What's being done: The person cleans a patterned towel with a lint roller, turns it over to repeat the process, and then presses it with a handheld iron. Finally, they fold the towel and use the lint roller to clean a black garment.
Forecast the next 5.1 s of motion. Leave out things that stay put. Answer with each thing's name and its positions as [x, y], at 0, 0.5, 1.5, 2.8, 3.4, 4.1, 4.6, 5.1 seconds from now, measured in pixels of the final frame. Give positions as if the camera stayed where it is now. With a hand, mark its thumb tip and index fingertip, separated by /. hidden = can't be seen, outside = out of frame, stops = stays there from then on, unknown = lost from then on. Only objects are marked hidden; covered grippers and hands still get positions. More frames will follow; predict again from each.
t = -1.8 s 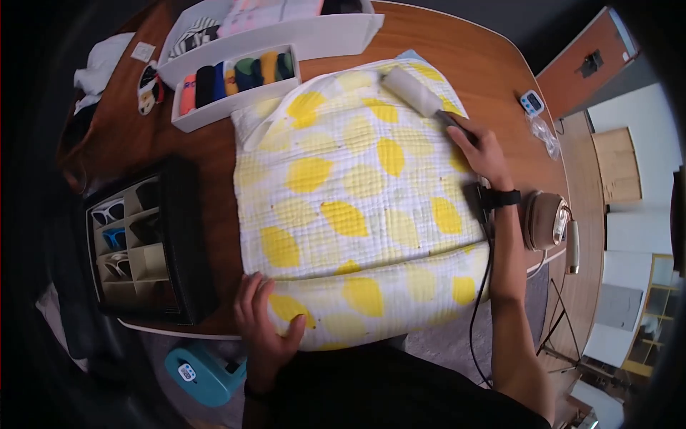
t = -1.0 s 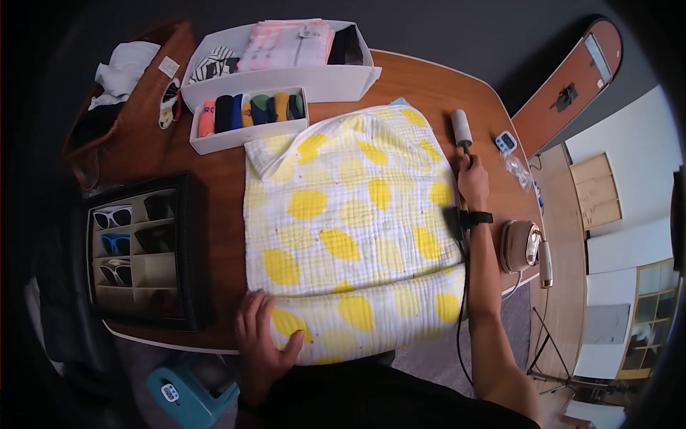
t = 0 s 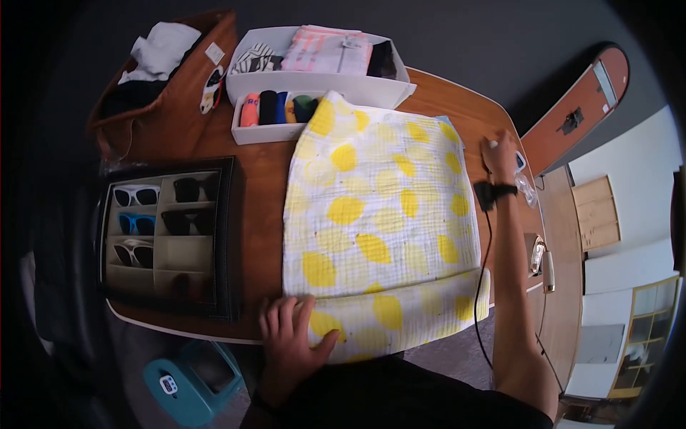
white towel with yellow lemon pattern: [381, 231] [379, 237] [387, 253] [406, 243] [410, 246] [403, 239] [424, 250] [492, 257]
lint roller with dark handle: [493, 140] [493, 161] [416, 165] [465, 186] [503, 196] [473, 134] [481, 148] [481, 148]
left hand: [332, 332]/[310, 300] [364, 327]/[356, 290] [379, 352]/[375, 315] [382, 352]/[379, 313] [382, 351]/[380, 313] [368, 347]/[372, 330] [374, 370]/[388, 364] [615, 313]/[657, 261]
right hand: [483, 137]/[497, 132] [488, 177]/[499, 180] [433, 189]/[440, 194] [477, 211]/[484, 216] [500, 212]/[505, 223] [476, 158]/[485, 156] [404, 372]/[396, 339] [534, 287]/[543, 264]

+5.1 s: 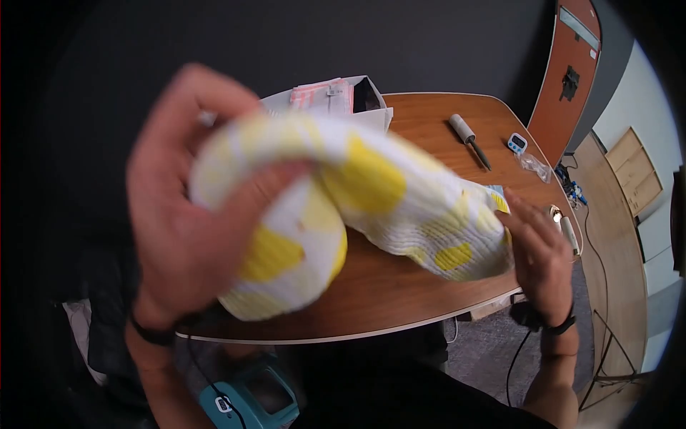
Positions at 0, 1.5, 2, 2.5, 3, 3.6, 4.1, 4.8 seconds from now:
white towel with yellow lemon pattern: [348, 193] [448, 59] [387, 223] [384, 231] [385, 224] [373, 228] [363, 240] [362, 249]
lint roller with dark handle: [466, 135] [466, 135] [466, 135] [466, 135] [466, 135] [470, 136] [431, 248] [325, 240]

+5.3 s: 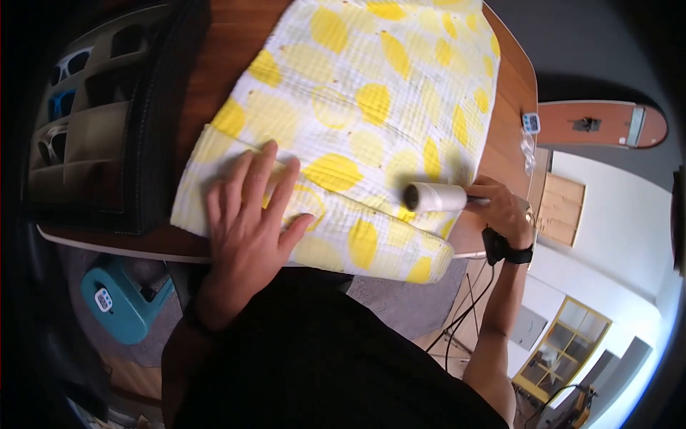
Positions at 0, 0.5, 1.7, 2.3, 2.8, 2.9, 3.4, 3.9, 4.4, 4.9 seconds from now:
white towel with yellow lemon pattern: [359, 134] [361, 139] [364, 132] [379, 114] [356, 157] [356, 156] [375, 149] [364, 151] stops
lint roller with dark handle: [445, 197] [447, 222] [437, 217] [513, 212] [473, 262] [474, 255] [301, 230] [428, 232] [342, 233] [448, 212]
left hand: [308, 219]/[295, 167] [303, 216]/[293, 165] [271, 210]/[284, 186] [300, 172]/[319, 162] [269, 263]/[281, 236] [277, 265]/[286, 234] [278, 235]/[253, 171] [259, 224]/[252, 168] [201, 206]/[218, 161] [284, 235]/[312, 207]
right hand: [467, 205]/[464, 192] [462, 236]/[462, 225] [432, 258]/[442, 233] [486, 218]/[501, 211] [447, 291]/[452, 271] [451, 288]/[444, 278] [312, 291]/[318, 272] [399, 268]/[418, 261] [369, 270]/[378, 254] [445, 244]/[456, 236]

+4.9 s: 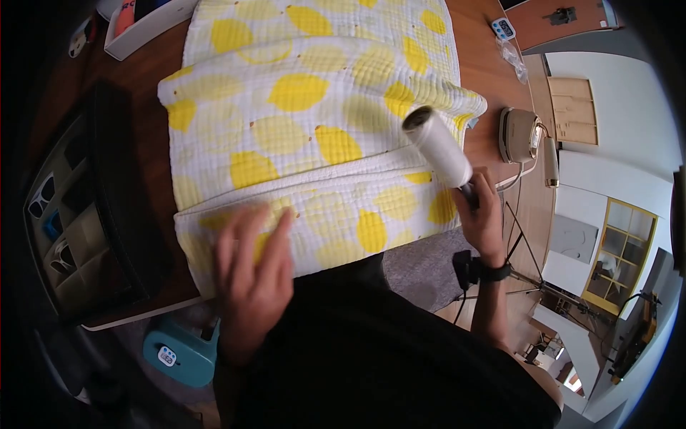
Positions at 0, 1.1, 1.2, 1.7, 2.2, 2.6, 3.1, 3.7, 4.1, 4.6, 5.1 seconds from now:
white towel with yellow lemon pattern: [316, 129] [312, 139] [314, 136] [302, 148] [296, 139] [289, 150] [282, 153] [276, 150] [302, 145] [296, 147] [296, 147]
lint roller with dark handle: [443, 154] [410, 203] [406, 175] [248, 136] [247, 156] [208, 162] [221, 191] [229, 232] [238, 204] [227, 206] [227, 199]
left hand: [269, 247]/[281, 212] [303, 251]/[316, 233] [302, 250]/[315, 232] [297, 261]/[299, 249] [252, 268]/[261, 239] [249, 287]/[241, 280] [231, 310]/[219, 304] [223, 287]/[221, 273] [240, 237]/[208, 227] [234, 260]/[192, 235] [246, 249]/[191, 214]
right hand: [454, 189]/[463, 177] [439, 208]/[439, 192] [433, 186]/[436, 169] [298, 136]/[300, 119] [290, 142]/[288, 125] [254, 150]/[251, 137] [263, 168]/[264, 149] [269, 213]/[255, 192] [269, 199]/[261, 185] [257, 203]/[248, 189] [259, 183]/[250, 171]

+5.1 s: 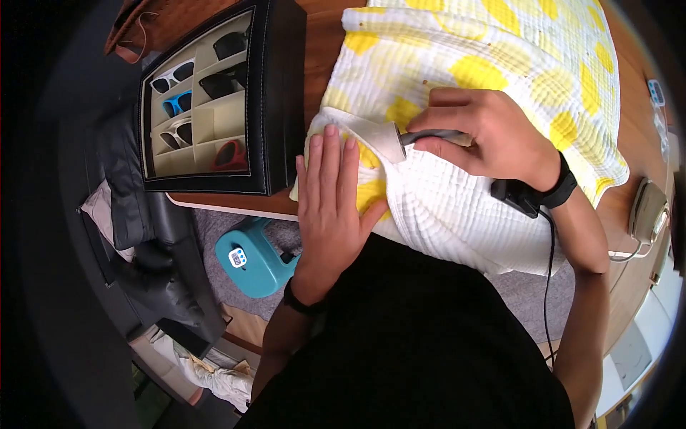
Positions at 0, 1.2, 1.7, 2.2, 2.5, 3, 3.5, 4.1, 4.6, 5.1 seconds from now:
white towel with yellow lemon pattern: [472, 123] [483, 137] [491, 136] [492, 122] [496, 106] [488, 75] [493, 74] [508, 80] stops
lint roller with dark handle: [390, 142] [547, 267] [555, 256] [611, 231] [543, 172] [474, 84] [476, 11] [601, 121] [639, 157] [594, 47]
left hand: [384, 195]/[348, 139] [366, 175]/[368, 130] [434, 216]/[438, 166] [424, 204]/[430, 151] [434, 201]/[453, 141] [436, 210]/[444, 159] [438, 209]/[443, 161] [413, 110]/[433, 60] [436, 117]/[438, 66] [438, 116]/[441, 67]
right hand: [427, 140]/[422, 126] [568, 278]/[573, 265] [546, 298]/[545, 283] [597, 255]/[582, 258] [550, 226]/[558, 210] [539, 132]/[534, 109] [524, 56]/[521, 39] [596, 168]/[583, 169] [619, 193]/[623, 186] [580, 89]/[587, 85]

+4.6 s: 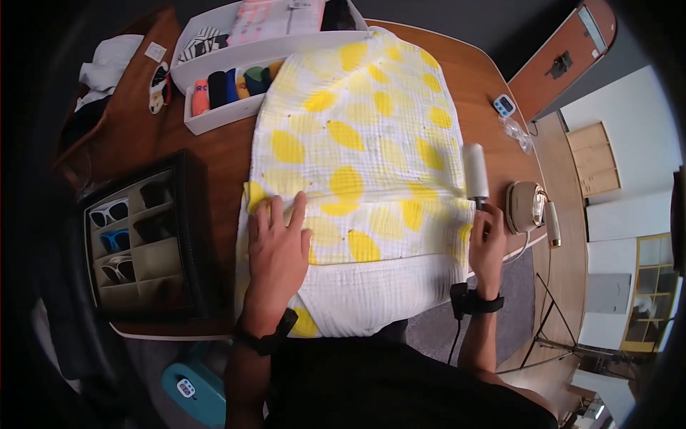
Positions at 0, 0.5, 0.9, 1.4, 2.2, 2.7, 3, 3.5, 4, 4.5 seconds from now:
white towel with yellow lemon pattern: [356, 188] [354, 186] [358, 185] [359, 193] [361, 204] [370, 216] [370, 216] [368, 217] [368, 217] [363, 223]
lint roller with dark handle: [477, 180] [417, 123] [396, 110] [441, 99] [471, 143] stops
right hand: [476, 214]/[479, 207] [414, 161]/[422, 154] [422, 142]/[429, 141] [454, 129]/[461, 135] [439, 258]/[448, 242] [341, 332]/[359, 299] [354, 318]/[353, 301] [462, 313]/[464, 299] [467, 284]/[466, 280] [428, 313]/[429, 307]

